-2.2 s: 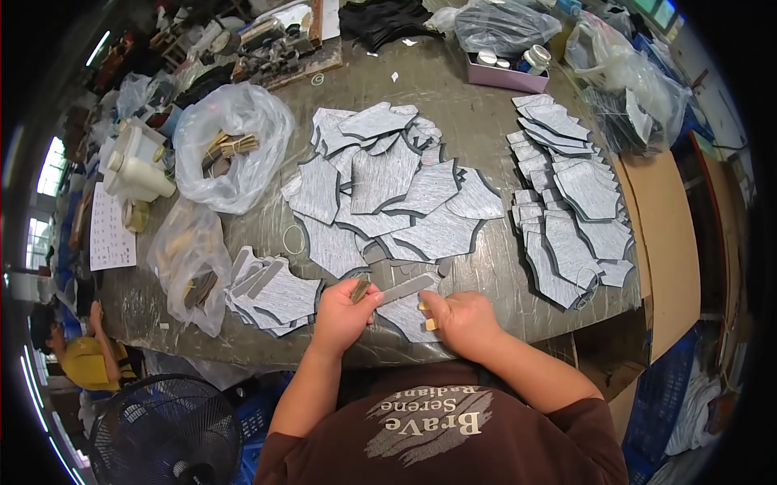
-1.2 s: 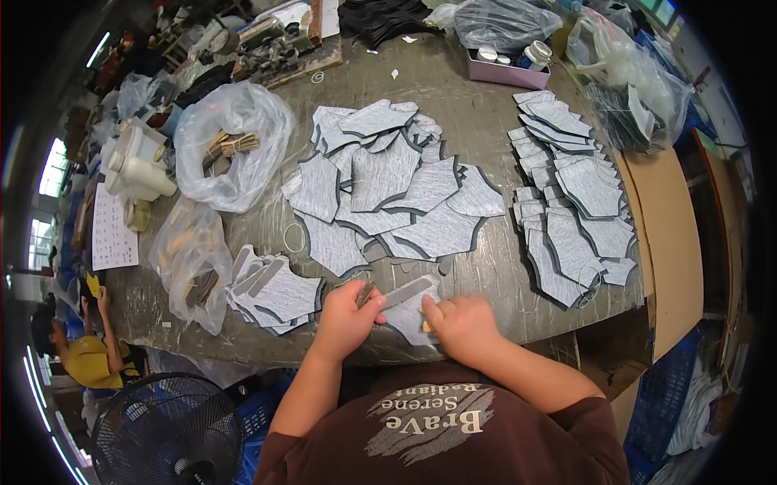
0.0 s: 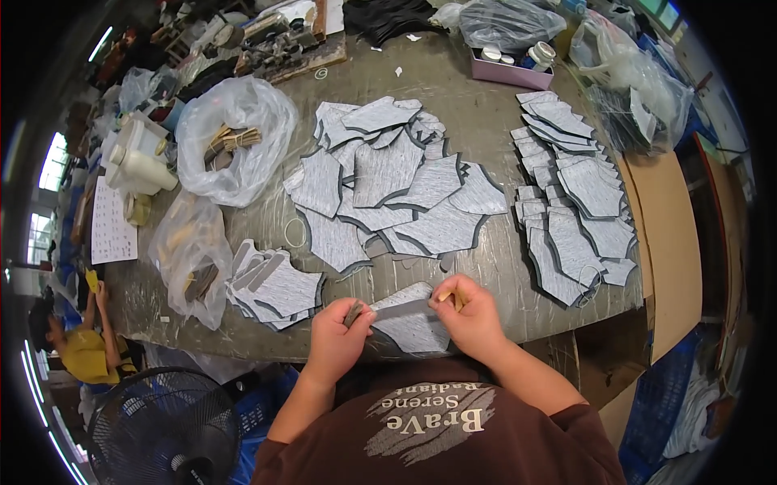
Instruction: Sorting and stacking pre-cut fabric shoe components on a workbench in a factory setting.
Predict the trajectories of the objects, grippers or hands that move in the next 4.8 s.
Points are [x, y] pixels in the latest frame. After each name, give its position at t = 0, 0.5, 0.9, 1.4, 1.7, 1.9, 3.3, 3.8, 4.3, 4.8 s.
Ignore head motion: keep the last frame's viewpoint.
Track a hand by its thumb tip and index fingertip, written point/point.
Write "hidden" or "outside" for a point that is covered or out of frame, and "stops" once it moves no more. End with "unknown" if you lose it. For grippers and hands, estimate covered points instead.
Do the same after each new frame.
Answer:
gray fabric shoe panel: [410, 325] [410, 325] [410, 325] [404, 324] [401, 323] [301, 297] [282, 288] stops
gray fabric shoe panel: [385, 170] [385, 170] [385, 170] [385, 170] [385, 170] [385, 170] [403, 329] [395, 334] stops
gray adhesive strip: [402, 309] [400, 299] [398, 300] [398, 299] [387, 299] [276, 278] [266, 268] stops
bundle of tan-backed strips: [353, 313] [352, 306] [354, 305] [366, 302] [344, 310] [240, 298] hidden hidden hidden [379, 325]
bunch of yellow backing papers: [452, 298] [421, 332] [419, 332] [418, 326] [455, 311] [455, 276] [440, 308] [422, 319] [422, 324] [434, 314]
left hand: [372, 317]/[367, 318] [370, 310]/[368, 314] [372, 309]/[369, 314] [372, 307]/[365, 306] [350, 310]/[344, 308] [266, 296]/[258, 297] [389, 335]/[399, 316] [390, 332]/[399, 297] [389, 335]/[404, 299] [386, 326]/[404, 308]
right hand: [432, 304]/[434, 296] [432, 333]/[427, 318] [433, 331]/[425, 317] [433, 329]/[430, 319] [447, 310]/[441, 301] [456, 280]/[445, 266] [455, 311]/[446, 287] [401, 326]/[398, 324] [407, 329]/[403, 322] [411, 319]/[411, 319]

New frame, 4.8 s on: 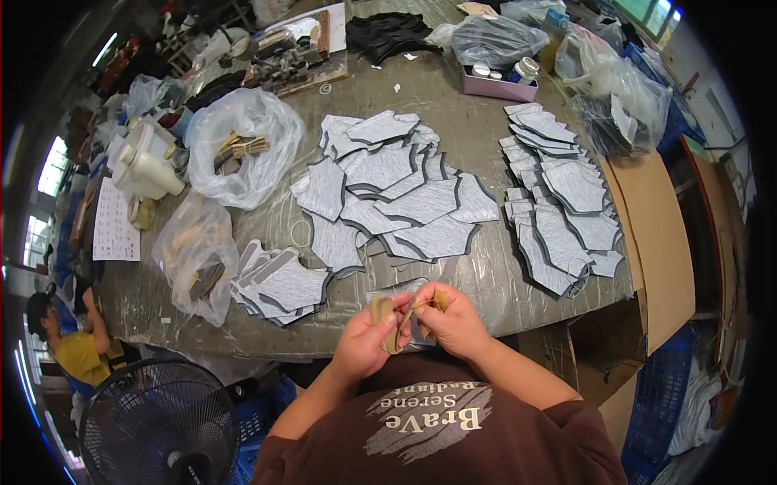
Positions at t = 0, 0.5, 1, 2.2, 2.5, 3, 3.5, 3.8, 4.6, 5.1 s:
gray fabric shoe panel: [407, 298] [407, 298] [407, 298] [384, 310] [299, 287] stops
gray adhesive strip: [406, 318] [406, 316] [399, 293] [366, 289] [285, 265] stops
gray adhesive strip: [447, 273] [447, 273] [447, 273] [447, 273] [439, 272] [413, 300] [409, 292] [389, 320] [406, 291] [406, 279]
bundle of tan-backed strips: [382, 318] [373, 320] [357, 286] [321, 294] [262, 293] [394, 300] [389, 300] [367, 286] [362, 282] [369, 277]
bunch of yellow backing papers: [435, 306] [445, 308] [429, 319] [450, 313] [441, 280] [425, 311] [422, 315] [436, 304] [627, 323] hidden
left hand: [389, 318]/[405, 301] [391, 323]/[387, 317] [375, 295]/[370, 295] [337, 299]/[328, 298] [284, 287]/[280, 284] [415, 305]/[412, 301] [405, 297]/[406, 285] [388, 292]/[386, 285] [378, 284]/[376, 281] [378, 280]/[375, 278]
right hand: [412, 310]/[412, 310] [438, 300]/[439, 298] [432, 322]/[426, 309] [443, 314]/[438, 296] [445, 290]/[447, 278] [422, 313]/[425, 305] [416, 321]/[411, 302] [418, 307]/[412, 306] [630, 327]/[632, 328] [638, 289]/[636, 283]

